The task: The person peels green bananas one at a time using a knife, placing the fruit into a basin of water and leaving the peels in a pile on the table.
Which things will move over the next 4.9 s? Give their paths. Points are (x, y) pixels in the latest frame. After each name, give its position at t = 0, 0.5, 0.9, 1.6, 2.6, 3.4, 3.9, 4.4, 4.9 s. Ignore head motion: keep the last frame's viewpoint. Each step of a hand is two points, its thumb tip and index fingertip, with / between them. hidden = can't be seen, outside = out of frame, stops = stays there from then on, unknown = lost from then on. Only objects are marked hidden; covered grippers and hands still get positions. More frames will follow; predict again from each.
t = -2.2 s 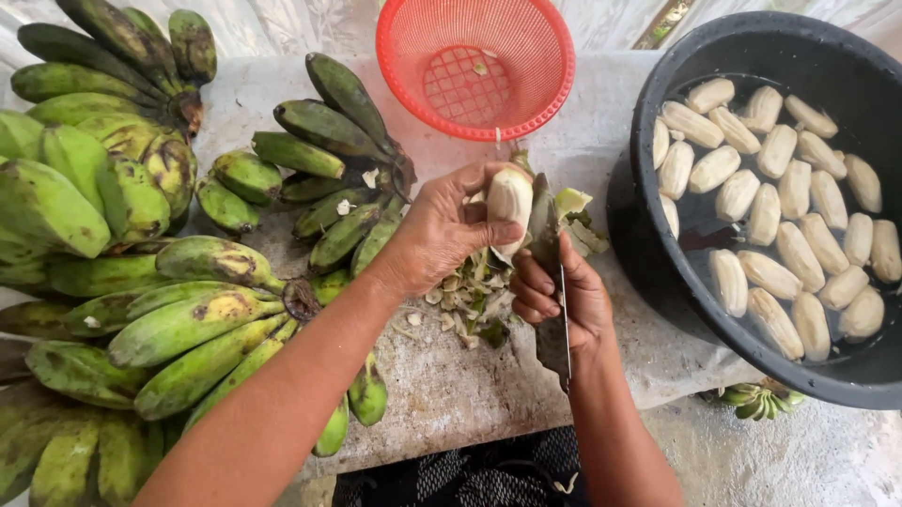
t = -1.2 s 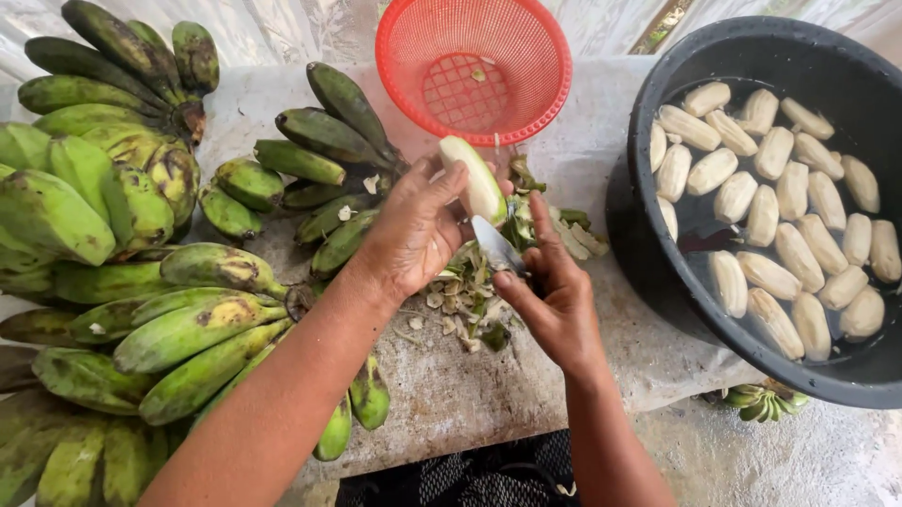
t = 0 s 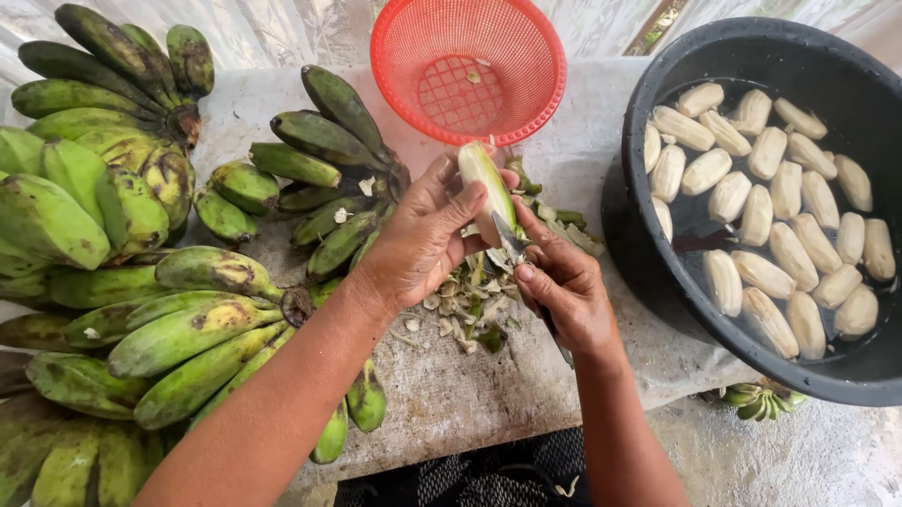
metal knife: (531, 282) (513, 292) (530, 286) (538, 283) (591, 283) (511, 266) (519, 264) (549, 285) (531, 263)
pale peeled banana: (486, 193) (488, 196) (498, 197) (515, 210) (493, 190) (477, 193) (482, 204) (484, 210) (494, 229)
left hand: (474, 184)/(492, 150) (489, 193)/(496, 158) (497, 200)/(510, 154) (523, 224)/(527, 172) (474, 176)/(504, 138) (453, 172)/(479, 151) (461, 181)/(487, 155) (468, 179)/(497, 158) (480, 199)/(515, 175)
right hand: (517, 271)/(515, 209) (523, 257)/(516, 214) (528, 263)/(525, 200) (544, 252)/(524, 208) (605, 244)/(578, 244) (487, 285)/(516, 206) (511, 286)/(515, 236) (536, 256)/(545, 216) (514, 274)/(540, 197)

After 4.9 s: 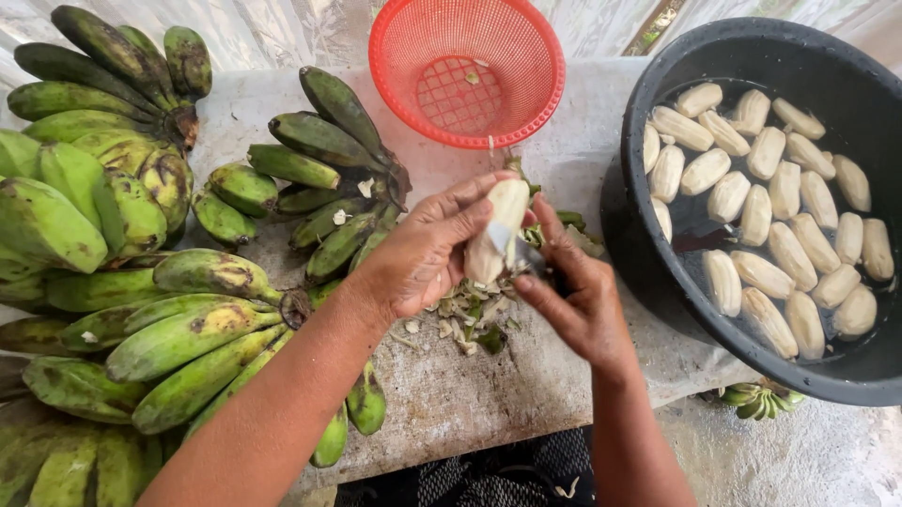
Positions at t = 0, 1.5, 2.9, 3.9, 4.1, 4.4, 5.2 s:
metal knife: (533, 263) (486, 271) (536, 231) (540, 225) (513, 234) (501, 251) (507, 249)
pale peeled banana: (496, 230) (472, 219) (480, 222) (480, 214) (477, 211) (471, 207) (467, 208)
left hand: (482, 199)/(517, 176) (464, 183)/(492, 172) (475, 191)/(500, 185) (475, 195)/(491, 177) (476, 192)/(489, 171) (460, 184)/(470, 168) (464, 186)/(467, 161)
right hand: (515, 275)/(541, 198) (477, 281)/(490, 291) (531, 232)/(526, 253) (537, 221)/(532, 244) (507, 241)/(510, 262) (496, 257)/(508, 274) (496, 256)/(506, 269)

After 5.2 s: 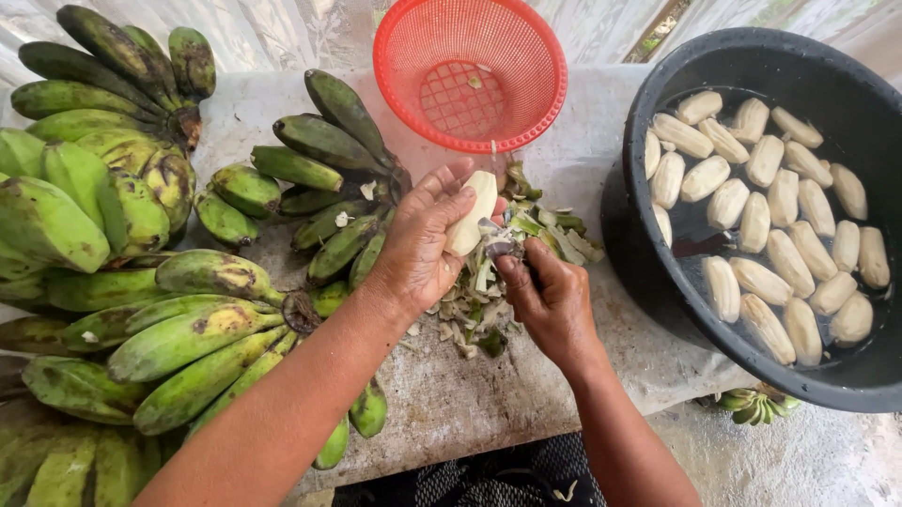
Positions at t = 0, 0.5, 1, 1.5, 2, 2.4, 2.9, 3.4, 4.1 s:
metal knife: (510, 253) (489, 265) (505, 235) (538, 226) (524, 228) (550, 224) (553, 221) (490, 274) (518, 233)
pale peeled banana: (471, 213) (470, 209) (480, 211) (477, 216) (483, 220) (479, 229) stops
left hand: (468, 191)/(471, 166) (467, 178)/(464, 162) (470, 180)/(480, 155) (464, 190)/(466, 161) (480, 195)/(491, 179) (474, 201)/(497, 184) (479, 195)/(498, 183) (477, 195)/(483, 176) (483, 200)/(483, 171)
right hand: (500, 260)/(509, 273) (489, 271)/(492, 287) (504, 245)/(509, 269) (527, 231)/(538, 258) (521, 237)/(522, 257) (537, 223)/(539, 248) (539, 226)/(538, 250) (490, 282)/(497, 293) (512, 247)/(533, 265)

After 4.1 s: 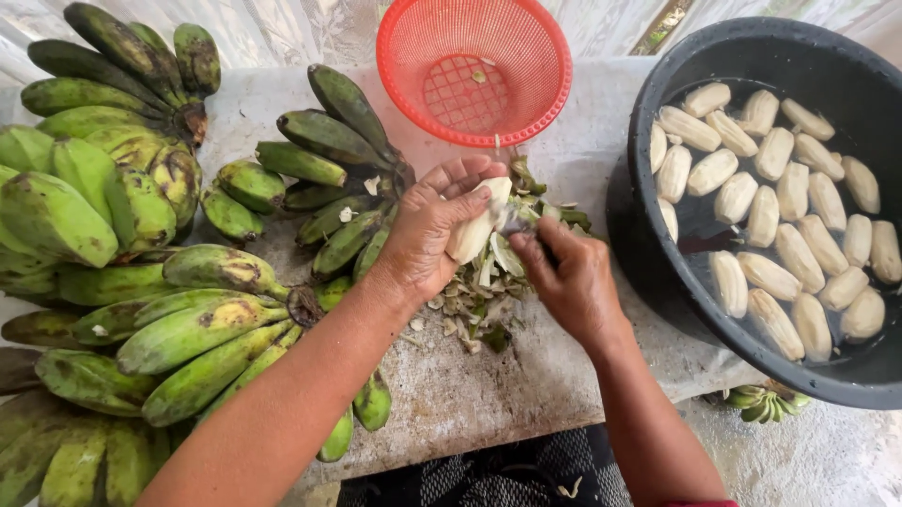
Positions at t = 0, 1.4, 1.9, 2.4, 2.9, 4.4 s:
metal knife: (521, 225) (566, 277) (568, 289) (568, 304) (641, 310) (524, 248)
pale peeled banana: (479, 220) (512, 247) (511, 253) (512, 240) (736, 192) (714, 205)
green banana: (302, 162) (302, 162) (302, 162) (302, 162) (302, 162) (499, 190)
left hand: (486, 193)/(487, 163) (517, 226)/(518, 194) (520, 234)/(517, 192) (519, 221)/(510, 198) (411, 191)/(411, 137) (491, 189)/(508, 178)
right hand: (516, 240)/(537, 258) (565, 276)/(547, 221) (570, 302)/(554, 234) (585, 278)/(545, 239) (773, 225)/(693, 203) (513, 274)/(551, 200)

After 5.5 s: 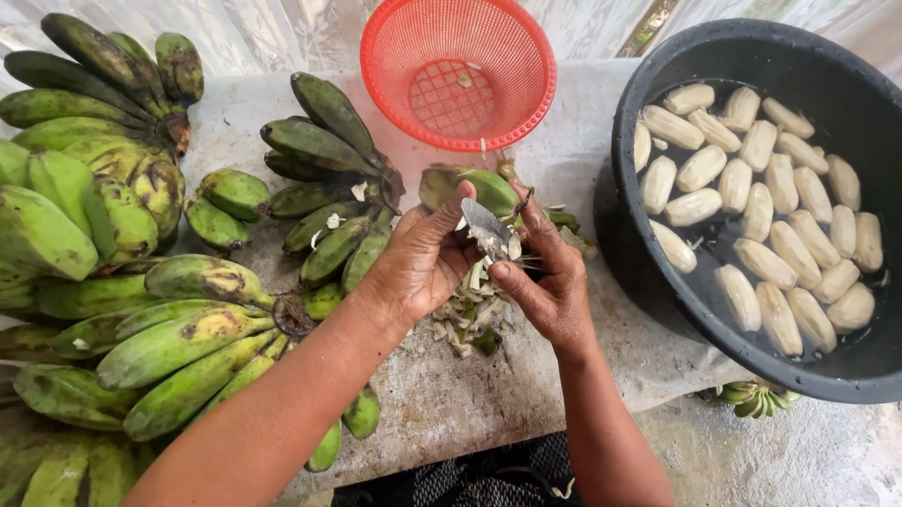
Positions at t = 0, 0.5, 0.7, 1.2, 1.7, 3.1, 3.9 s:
metal knife: (500, 242) (500, 237) (504, 237) (524, 258) (542, 252) (492, 265) (480, 304)
green banana: (469, 190) (469, 185) (475, 188) (483, 198) (482, 206) (462, 206) (462, 206)
left hand: (458, 189)/(483, 182) (459, 189)/(485, 182) (468, 195)/(491, 182) (492, 214)/(489, 179) (492, 217)/(508, 187) (430, 165)/(479, 175) (439, 176)/(474, 174)
right hand: (487, 265)/(515, 190) (491, 266)/(515, 184) (496, 263)/(518, 194) (528, 248)/(535, 191) (568, 228)/(524, 210) (488, 290)/(488, 222) (487, 274)/(494, 220)

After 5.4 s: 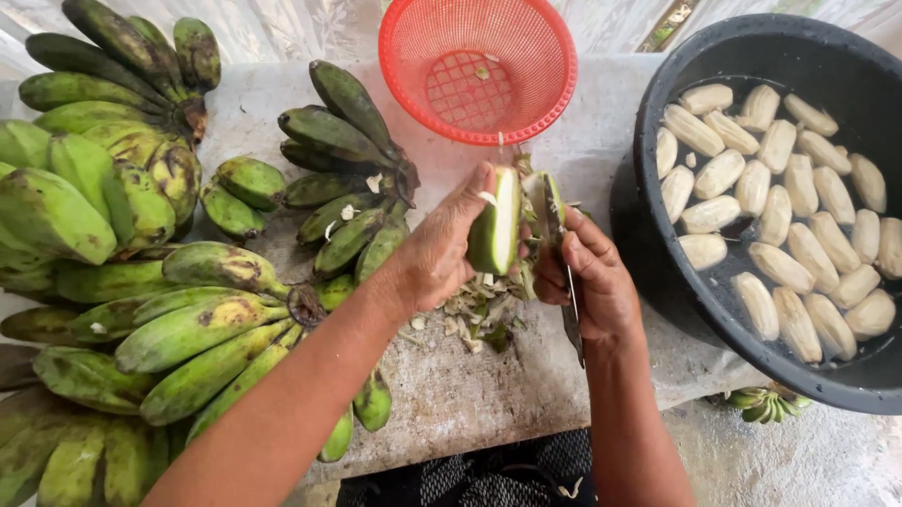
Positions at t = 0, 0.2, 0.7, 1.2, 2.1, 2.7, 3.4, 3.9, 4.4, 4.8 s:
metal knife: (564, 270) (563, 275) (569, 295) (500, 283) (518, 311) (514, 283) (569, 285) (505, 275) (502, 267) (524, 295)
green banana: (496, 220) (500, 227) (467, 204) (468, 211) (475, 214) (479, 201) (484, 210) (472, 207) (468, 205) (480, 208)
left hand: (477, 174)/(518, 177) (477, 172)/(518, 190) (432, 151)/(484, 171) (435, 162)/(474, 177) (451, 168)/(481, 175) (464, 174)/(490, 162) (458, 166)/(500, 166) (459, 173)/(475, 167) (452, 171)/(460, 169) (471, 182)/(475, 174)
right hand: (575, 239)/(549, 205) (577, 242)/(557, 206) (556, 256)/(576, 203) (486, 302)/(498, 231) (525, 283)/(516, 253) (505, 271)/(511, 220) (586, 255)/(552, 242) (496, 296)/(524, 223) (492, 287)/(507, 231) (514, 273)/(513, 231)

